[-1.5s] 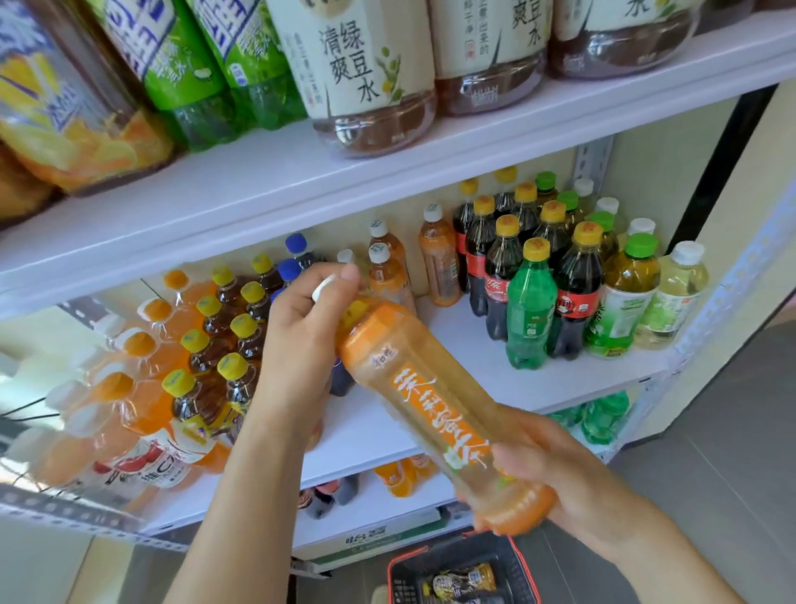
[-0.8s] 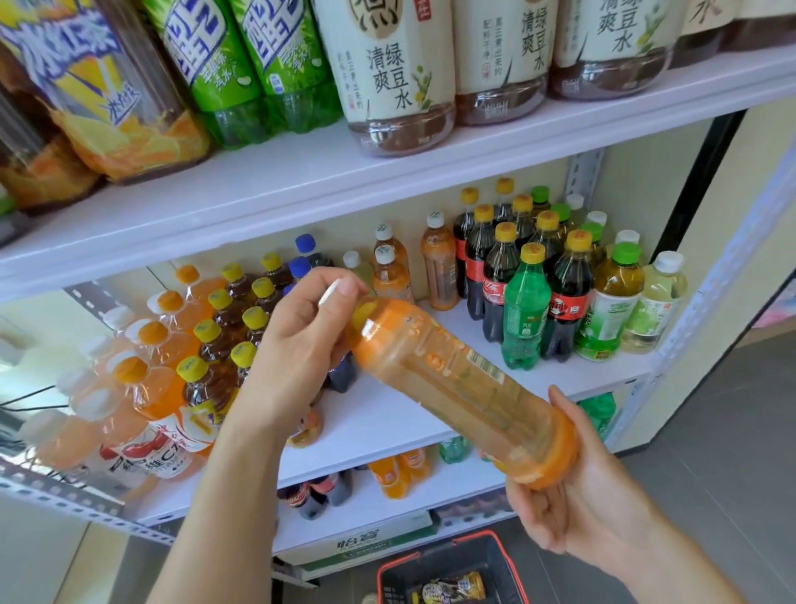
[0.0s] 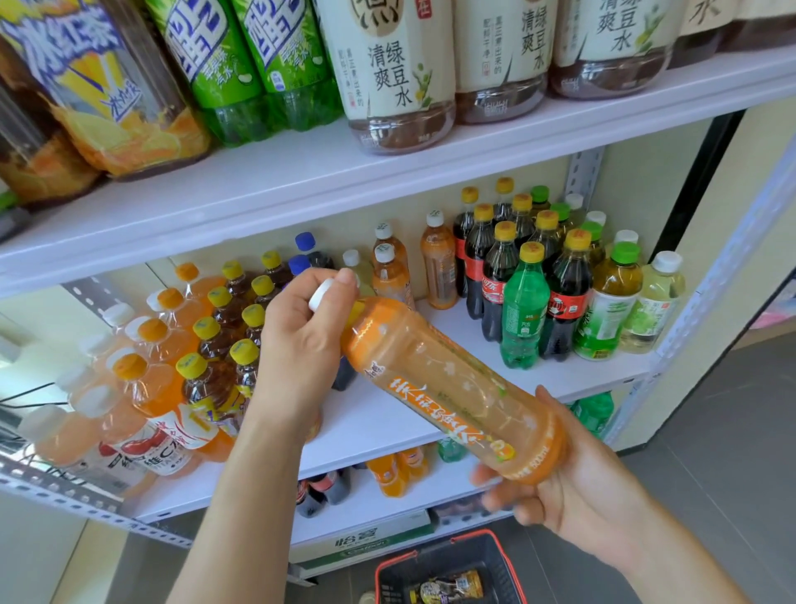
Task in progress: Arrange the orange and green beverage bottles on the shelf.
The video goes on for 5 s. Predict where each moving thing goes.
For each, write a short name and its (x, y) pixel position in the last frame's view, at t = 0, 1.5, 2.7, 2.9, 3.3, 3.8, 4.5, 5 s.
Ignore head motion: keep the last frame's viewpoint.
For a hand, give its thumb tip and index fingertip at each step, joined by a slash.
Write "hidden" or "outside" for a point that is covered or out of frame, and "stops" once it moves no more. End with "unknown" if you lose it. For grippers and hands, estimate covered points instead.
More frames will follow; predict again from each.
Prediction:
orange tea bottle with white cap: (445, 384) (438, 380) (398, 316) stops
orange tea bottle with white cap: (439, 263) (439, 263) (439, 263) (450, 266) (452, 303) (457, 412) (337, 491) (371, 454)
left hand: (348, 269)/(358, 301) (392, 303)/(374, 323) (441, 254)/(442, 230) (446, 244)/(443, 227) (451, 273)/(442, 270) (388, 274)/(400, 294) (258, 359)/(285, 363) (309, 376)/(315, 351)
right hand: (531, 394)/(463, 440) (459, 453)/(478, 389) (511, 301)/(523, 244) (512, 302)/(527, 244) (495, 318)/(518, 242) (480, 451)/(442, 401) (406, 574)/(399, 480) (447, 456)/(401, 463)

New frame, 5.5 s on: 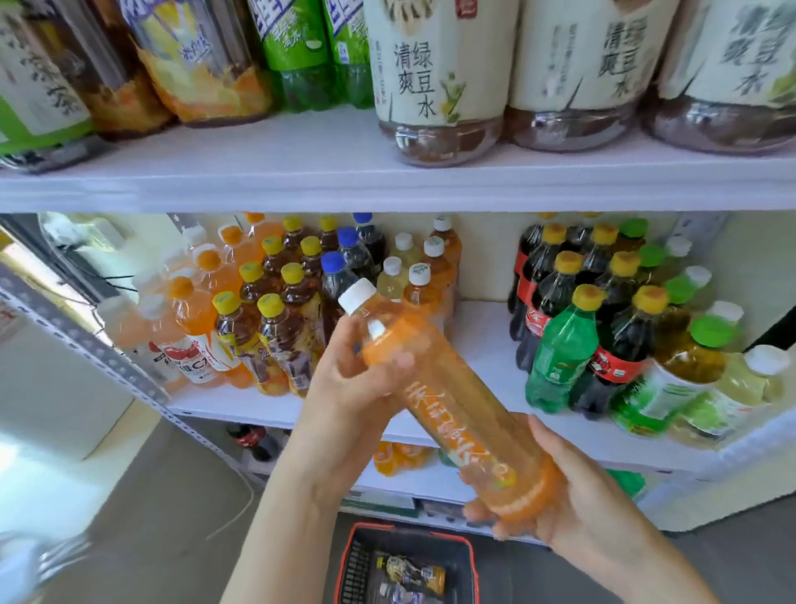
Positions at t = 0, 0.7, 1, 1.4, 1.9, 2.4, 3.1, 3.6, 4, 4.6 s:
orange tea bottle with white cap: (450, 405) (396, 413) (365, 415) (402, 379) (418, 353) (418, 340) (415, 346) (405, 338) stops
green Sprite bottle with yellow cap: (562, 352) (562, 352) (562, 352) (562, 352) (562, 352) (562, 352) (556, 352) (501, 374) (485, 390) (477, 360)
left hand: (418, 360)/(408, 313) (342, 383)/(344, 329) (335, 340)/(332, 337) (353, 338)/(352, 330) (422, 327)/(388, 301) (434, 329)/(392, 303) (426, 341)/(393, 316) (478, 346)/(483, 340) (484, 381)/(496, 384) (475, 416)/(453, 330)
right hand: (516, 424)/(468, 427) (478, 413)/(418, 452) (444, 435)/(421, 414) (488, 370)/(431, 416) (471, 379)/(454, 383) (504, 373)/(491, 349) (562, 318)/(566, 290) (541, 298)/(536, 253) (523, 275)/(509, 256) (508, 329)/(485, 304)

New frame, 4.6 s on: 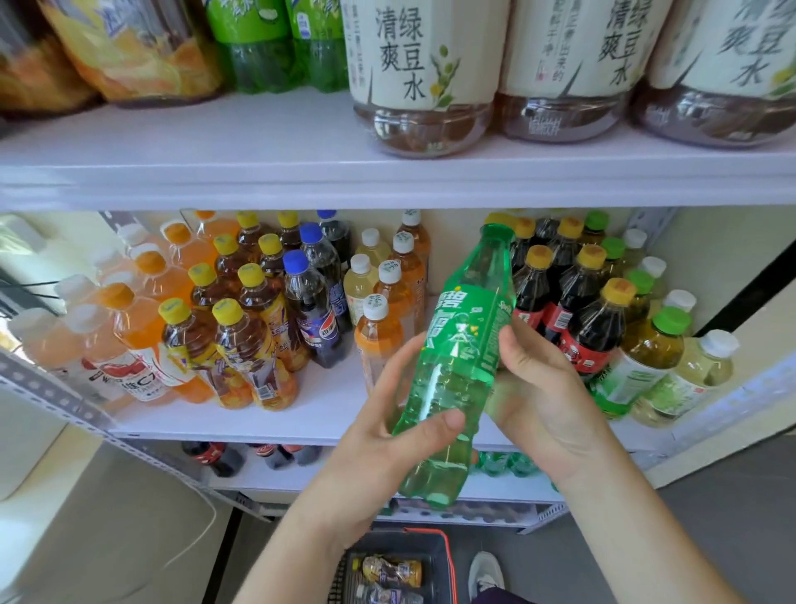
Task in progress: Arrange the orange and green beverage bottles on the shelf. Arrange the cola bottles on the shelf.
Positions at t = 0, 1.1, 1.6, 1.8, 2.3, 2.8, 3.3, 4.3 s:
green Sprite bottle with yellow cap: (458, 361) (487, 356) (486, 419) (481, 395) (487, 399) (471, 358) (458, 271) (462, 269)
cola bottle with red label and yellow cap: (530, 289) (530, 289) (530, 289) (530, 289) (530, 289) (530, 289) (530, 289) (511, 325)
left hand: (466, 427)/(437, 334) (504, 448)/(459, 341) (474, 303)/(458, 318) (471, 270)/(453, 287) (465, 257)/(453, 282) (480, 306)/(456, 277) (463, 239)/(449, 232) (464, 233)/(456, 210)
right hand: (492, 330)/(465, 304) (479, 355)/(459, 324) (478, 410)/(451, 362) (474, 420)/(462, 351) (503, 400)/(460, 379) (499, 424)/(480, 406) (519, 353)/(522, 316) (516, 292)/(528, 275)

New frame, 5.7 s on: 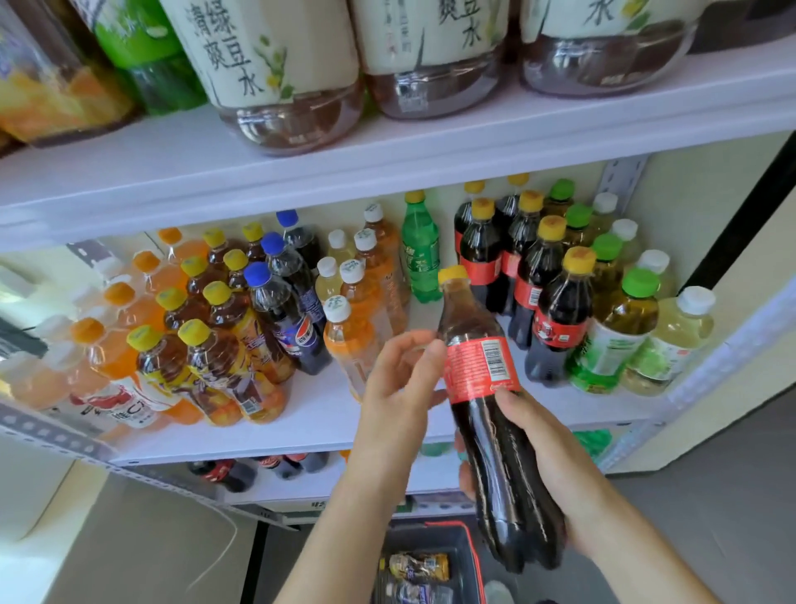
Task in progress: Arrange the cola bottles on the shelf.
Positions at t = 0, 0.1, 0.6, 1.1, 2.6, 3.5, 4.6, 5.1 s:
cola bottle with red label and yellow cap: (491, 417) (496, 415) (458, 374) (458, 379) (467, 348) (426, 283) (418, 235) (418, 235)
cola bottle with red label and yellow cap: (481, 259) (481, 259) (481, 259) (481, 259) (481, 259) (481, 259) (481, 265) (470, 373)
left hand: (446, 344)/(451, 344) (455, 335)/(471, 341) (423, 284)/(437, 293) (422, 288)/(421, 289) (399, 231)/(391, 261) (423, 245)/(397, 232) (489, 273)/(473, 255) (458, 239)/(460, 258)
right hand: (482, 390)/(456, 397) (463, 402)/(442, 392) (474, 405)/(466, 377) (495, 412)/(451, 409) (482, 462)/(512, 373) (565, 302)/(562, 257) (525, 327)/(533, 286) (447, 433)/(465, 375)

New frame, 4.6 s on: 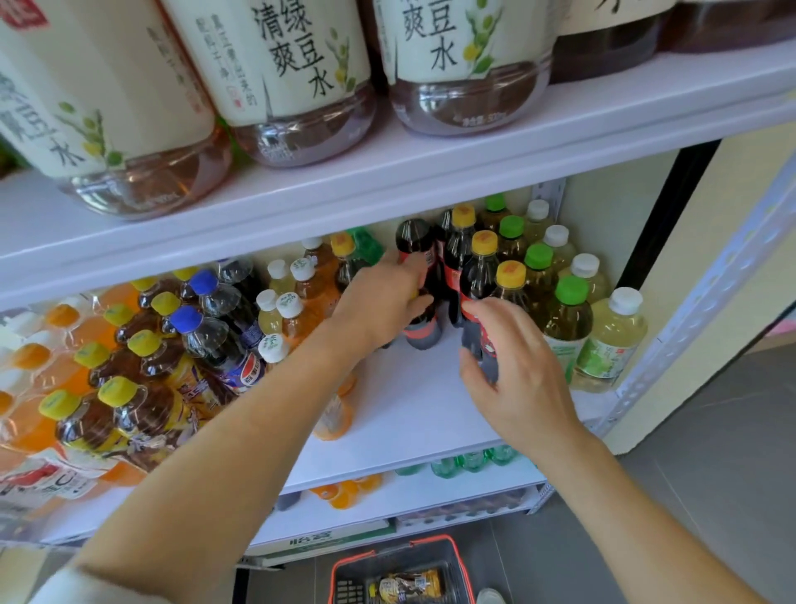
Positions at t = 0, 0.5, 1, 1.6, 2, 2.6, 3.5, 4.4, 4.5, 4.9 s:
cola bottle with red label and yellow cap: (419, 286) (391, 424) (391, 490) (377, 440) (426, 427) (415, 415) (428, 446) (391, 429) (382, 427) (367, 413)
left hand: (428, 293)/(412, 276) (361, 281)/(377, 294) (368, 312)/(385, 336) (322, 286)/(357, 304) (370, 339)/(382, 325) (369, 323)/(384, 306) (397, 343)/(436, 329) (343, 307)/(374, 301) (329, 297)/(356, 310) (330, 295)/(315, 324)
right hand: (464, 348)/(467, 305) (386, 478)/(399, 413) (416, 506)/(372, 489) (426, 561)/(432, 454) (485, 477)/(500, 427) (510, 490)/(479, 407) (495, 471)/(423, 478) (427, 500)/(413, 456) (416, 509)/(424, 440) (398, 491)/(416, 426)

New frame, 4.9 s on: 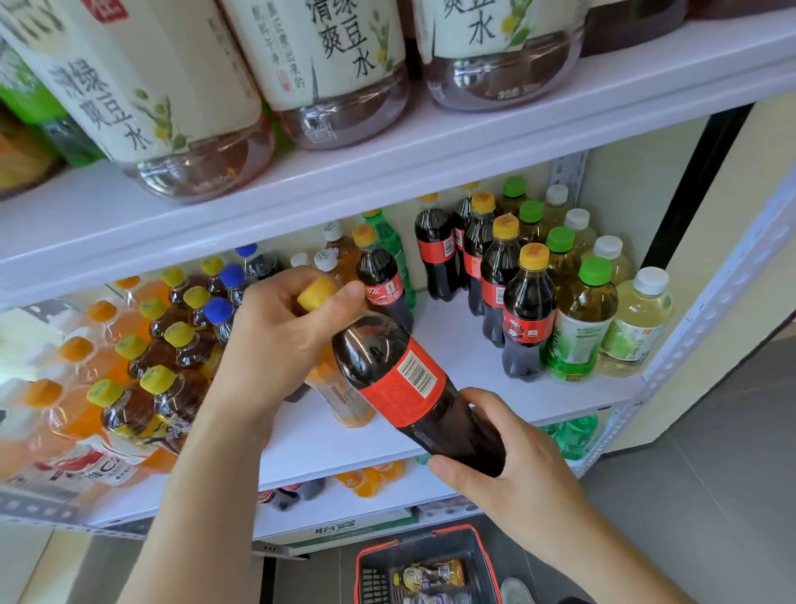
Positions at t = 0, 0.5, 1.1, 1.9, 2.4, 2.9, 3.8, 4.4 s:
cola bottle with red label and yellow cap: (404, 386) (395, 319) (298, 299) stops
cola bottle with red label and yellow cap: (437, 248) (437, 248) (437, 248) (443, 293) (389, 425) (383, 439) (365, 408) (375, 387)
left hand: (364, 276)/(348, 306) (383, 287)/(355, 278) (377, 273)/(363, 238) (437, 264)/(420, 261) (325, 281)/(349, 299) (343, 313)/(370, 303) (309, 342)/(342, 307) (325, 350)/(324, 294)
right hand: (432, 464)/(446, 405) (520, 345)/(523, 291) (528, 284)/(527, 245) (502, 301)/(501, 252) (411, 408)/(378, 395) (410, 395)/(374, 424) (432, 428)/(375, 450) (479, 393)/(402, 440)

